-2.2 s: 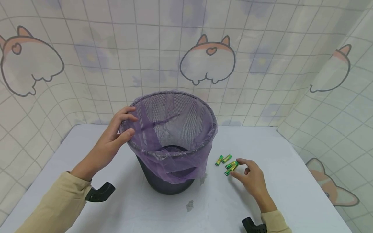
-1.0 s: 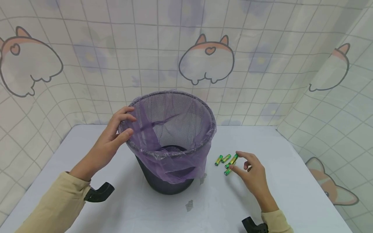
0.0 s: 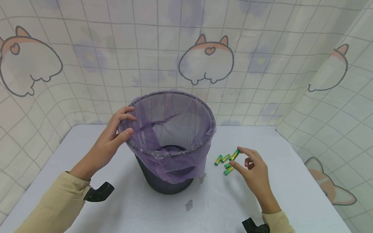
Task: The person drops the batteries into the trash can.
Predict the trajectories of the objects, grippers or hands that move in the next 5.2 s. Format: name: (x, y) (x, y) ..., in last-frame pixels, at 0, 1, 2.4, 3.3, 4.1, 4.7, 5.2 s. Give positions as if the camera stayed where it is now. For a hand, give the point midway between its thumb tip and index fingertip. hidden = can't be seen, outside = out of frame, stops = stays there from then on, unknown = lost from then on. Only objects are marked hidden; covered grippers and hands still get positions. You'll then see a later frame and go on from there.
green and yellow battery: (235, 155) (235, 153) (234, 148) (235, 144) (232, 140) (230, 138) (227, 135)
right hand: (232, 154) (232, 152) (231, 147) (232, 144) (230, 141) (228, 138) (226, 136)

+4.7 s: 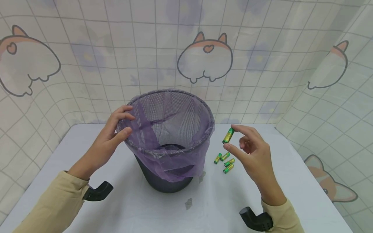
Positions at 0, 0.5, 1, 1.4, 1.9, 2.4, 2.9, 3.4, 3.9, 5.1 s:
green and yellow battery: (228, 136) (226, 134) (223, 132) (222, 131) (218, 129) (214, 127) (210, 127) hidden hidden hidden
right hand: (227, 136) (225, 134) (223, 133) (221, 132) (219, 130) (213, 129) (210, 128) (209, 128) (219, 131) (222, 136)

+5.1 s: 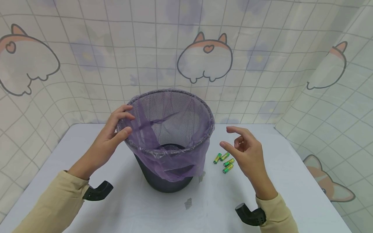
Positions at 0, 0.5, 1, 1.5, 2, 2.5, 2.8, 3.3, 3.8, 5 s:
right hand: (222, 136) (223, 138) (224, 140) (224, 141) (225, 141) (225, 141) (225, 142) (225, 143) (226, 145) (226, 147)

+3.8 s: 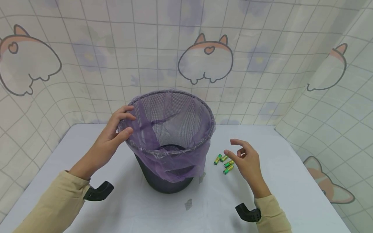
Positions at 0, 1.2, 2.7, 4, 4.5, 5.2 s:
right hand: (226, 145) (226, 148) (225, 152) (224, 154) stops

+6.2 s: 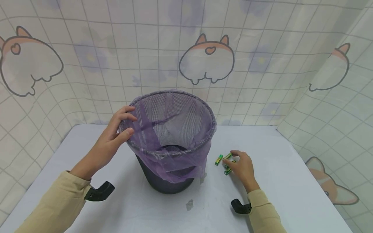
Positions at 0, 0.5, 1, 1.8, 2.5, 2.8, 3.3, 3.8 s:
green and yellow battery: (227, 157) (227, 156) (227, 155) (226, 154) (227, 152) (227, 151) (227, 149) (227, 147)
right hand: (226, 154) (226, 153) (225, 153) (225, 152) (224, 150) (225, 149) (225, 148) (226, 146)

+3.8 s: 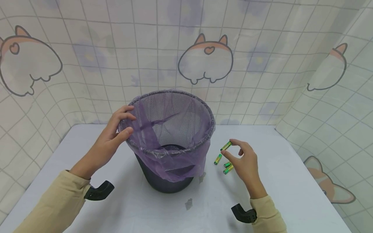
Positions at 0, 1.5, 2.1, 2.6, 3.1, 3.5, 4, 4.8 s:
green and yellow battery: (226, 146) (226, 141) (227, 138) (225, 136) (225, 134) (224, 133) (224, 132) (220, 130)
right hand: (224, 145) (225, 140) (225, 138) (224, 136) (224, 134) (223, 133) (222, 132) (219, 131)

